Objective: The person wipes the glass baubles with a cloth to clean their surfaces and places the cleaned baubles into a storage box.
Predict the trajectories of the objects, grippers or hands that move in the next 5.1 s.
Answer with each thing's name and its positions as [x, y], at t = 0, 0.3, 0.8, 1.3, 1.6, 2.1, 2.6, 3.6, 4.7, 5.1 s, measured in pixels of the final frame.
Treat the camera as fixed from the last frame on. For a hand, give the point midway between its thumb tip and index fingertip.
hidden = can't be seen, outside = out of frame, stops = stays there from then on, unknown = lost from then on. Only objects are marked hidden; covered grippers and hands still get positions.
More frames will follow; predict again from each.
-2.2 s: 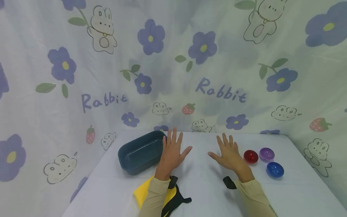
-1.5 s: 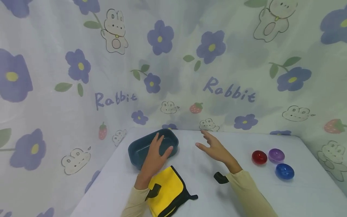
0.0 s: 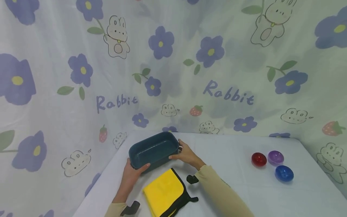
dark teal storage box: [155, 151] [156, 152] [159, 152] [166, 150] [173, 150] [180, 150] [189, 150] [199, 152] stops
left hand: [133, 160] [135, 162] [138, 162] [146, 160] [152, 159] [159, 159] [167, 157] [178, 158] [160, 154] [151, 173]
right hand: [168, 149] [170, 151] [170, 151] [178, 151] [183, 152] [191, 153] [202, 154] [214, 158] stops

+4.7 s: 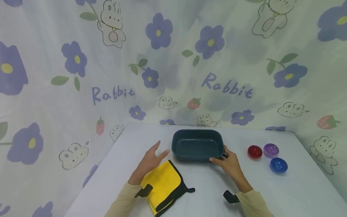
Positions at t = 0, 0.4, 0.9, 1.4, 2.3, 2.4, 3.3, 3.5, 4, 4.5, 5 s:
yellow cloth with black trim: [164, 187] [164, 187] [165, 187] [166, 187] [170, 181] [171, 176] [181, 139] [181, 138] [183, 139] stops
left hand: [158, 148] [149, 166] [150, 176] [153, 179] [159, 165] [160, 161] [166, 128] [166, 128] [169, 129] stops
right hand: [211, 152] [212, 152] [213, 153] [212, 152] [213, 151] [213, 152] [213, 153] [215, 150] [252, 140] [282, 152] [275, 164]

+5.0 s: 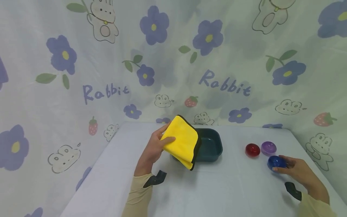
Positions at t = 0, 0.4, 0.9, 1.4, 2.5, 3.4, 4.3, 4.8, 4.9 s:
yellow cloth with black trim: [182, 141] [180, 141] [181, 142] [181, 142] [188, 146] [190, 146] [189, 145] [187, 146] [187, 148]
blue glass bauble: [277, 163] [276, 165] [271, 158] [244, 144] [199, 142] [198, 143] stops
left hand: [168, 130] [167, 130] [167, 132] [168, 132] [184, 140] [184, 142] [186, 142] [183, 141] [182, 141]
right hand: [273, 163] [273, 166] [268, 158] [241, 144] [194, 142] [191, 143] [188, 147] [190, 145] [190, 144]

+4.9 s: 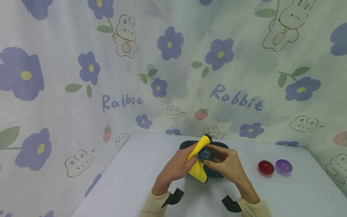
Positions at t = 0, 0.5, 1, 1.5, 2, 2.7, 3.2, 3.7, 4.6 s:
blue glass bauble: [205, 154] [204, 150] [206, 152] [205, 157] [203, 155] [206, 150] [206, 150] [206, 154] [202, 160]
right hand: [200, 154] [201, 152] [201, 152] [198, 157] [197, 156] [200, 151] [201, 151] [199, 156] [195, 161]

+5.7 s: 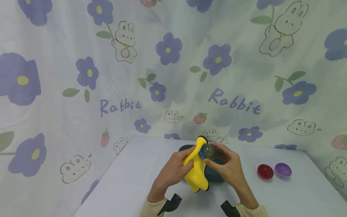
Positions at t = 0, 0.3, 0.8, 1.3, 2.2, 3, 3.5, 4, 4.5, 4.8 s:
blue glass bauble: [208, 152] [208, 154] [204, 160] [202, 161] [206, 153] [208, 153] [205, 158] [203, 161] [205, 158] [207, 156]
right hand: [202, 153] [202, 155] [197, 161] [196, 163] [201, 155] [202, 153] [199, 159] [197, 162] [200, 159] [201, 156]

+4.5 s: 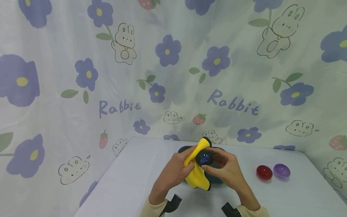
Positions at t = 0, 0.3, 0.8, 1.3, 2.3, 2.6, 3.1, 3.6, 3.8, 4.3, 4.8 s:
blue glass bauble: [204, 159] [206, 156] [208, 153] [209, 155] [203, 161] [206, 157] [208, 154] [210, 153] [210, 154] [204, 161] [201, 162]
right hand: [199, 160] [200, 157] [203, 154] [202, 156] [198, 162] [200, 158] [203, 155] [204, 154] [203, 155] [197, 162] [196, 162]

